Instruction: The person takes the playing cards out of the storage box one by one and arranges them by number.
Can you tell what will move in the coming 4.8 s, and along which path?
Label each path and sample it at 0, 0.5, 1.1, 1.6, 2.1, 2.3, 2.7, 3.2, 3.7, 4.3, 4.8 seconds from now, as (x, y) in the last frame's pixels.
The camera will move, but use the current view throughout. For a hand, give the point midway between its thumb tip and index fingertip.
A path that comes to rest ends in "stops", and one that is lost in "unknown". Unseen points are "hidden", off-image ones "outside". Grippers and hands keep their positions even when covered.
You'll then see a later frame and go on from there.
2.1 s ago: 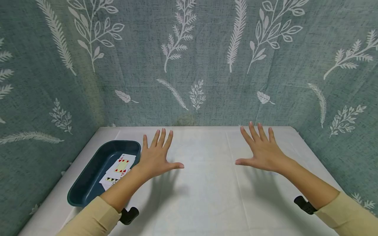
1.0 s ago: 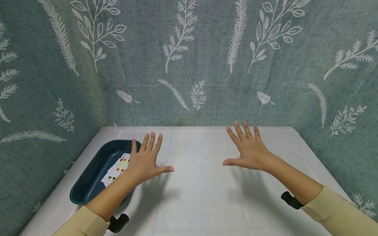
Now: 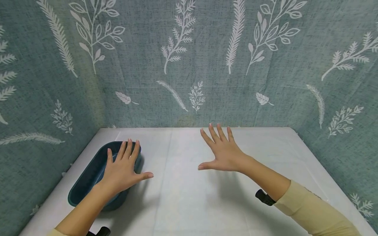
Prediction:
dark teal storage box: (105, 174) (105, 174) (105, 174) (105, 174) (105, 174) (105, 174) (105, 174) (107, 174) (107, 174) (109, 174) (114, 174)
left hand: (141, 156) (129, 161) (116, 169) (101, 176) (89, 178) (86, 179) (79, 180) (79, 182) (80, 182) (82, 183) (87, 185)

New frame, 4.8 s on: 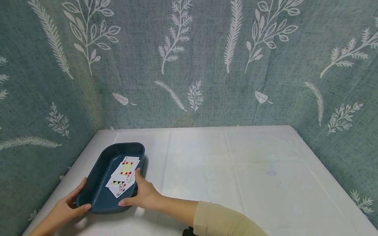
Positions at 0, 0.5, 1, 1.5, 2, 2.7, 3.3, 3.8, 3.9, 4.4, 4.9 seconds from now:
dark teal storage box: (112, 177) (118, 176) (124, 174) (128, 174) (135, 172) (142, 170) (150, 168) (155, 167) (157, 167) (165, 167) (173, 167)
left hand: (85, 188) (91, 187) (100, 186) (105, 185) (113, 183) (122, 181) (130, 178) (135, 176) (136, 176) (145, 175) (153, 174)
right hand: (126, 183) (131, 182) (138, 180) (143, 179) (149, 177) (156, 175) (165, 174) (169, 173) (170, 172) (179, 171) (187, 172)

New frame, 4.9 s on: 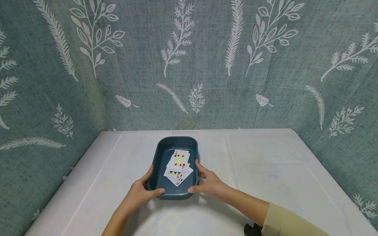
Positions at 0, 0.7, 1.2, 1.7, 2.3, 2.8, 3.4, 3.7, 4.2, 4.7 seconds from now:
dark teal storage box: (174, 168) (183, 167) (189, 168) (195, 169) (203, 171) stops
left hand: (154, 175) (164, 176) (170, 176) (175, 177) (181, 180) stops
right hand: (188, 173) (197, 174) (203, 174) (209, 175) (217, 177) (218, 177) (218, 177) (220, 173) (220, 160) (211, 154)

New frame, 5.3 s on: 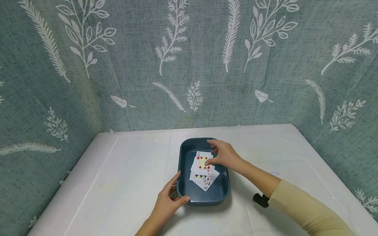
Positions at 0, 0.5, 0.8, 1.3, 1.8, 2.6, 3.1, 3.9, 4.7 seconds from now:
four of hearts playing card: (203, 163) (203, 163) (203, 163) (202, 162) (199, 169) (197, 169) (194, 164) (206, 151) (224, 145)
right hand: (201, 152) (196, 157) (195, 158) (197, 160) (194, 167) (193, 162) (190, 154) (203, 141) (218, 137)

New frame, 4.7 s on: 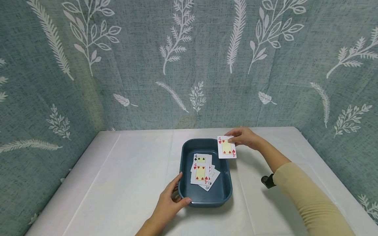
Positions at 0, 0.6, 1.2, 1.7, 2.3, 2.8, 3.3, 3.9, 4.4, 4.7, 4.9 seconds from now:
four of hearts playing card: (227, 147) (237, 146) (235, 150) stops
right hand: (221, 138) (232, 138) (229, 142) (229, 143) (229, 144) (229, 144) (227, 141) (220, 136) (211, 140) (204, 146) (198, 151)

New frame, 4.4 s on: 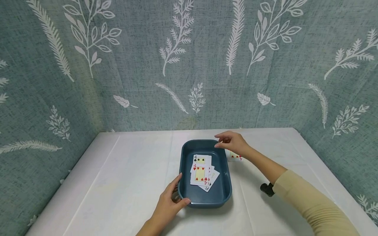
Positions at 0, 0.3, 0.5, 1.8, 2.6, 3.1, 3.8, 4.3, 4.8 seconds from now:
four of hearts playing card: (200, 174) (200, 174) (200, 174) (200, 174) (200, 173) (196, 173) (197, 164) (205, 158) (214, 153)
right hand: (210, 141) (203, 147) (198, 152) (195, 169) (195, 169) (191, 165) (192, 156) (200, 149) (209, 144)

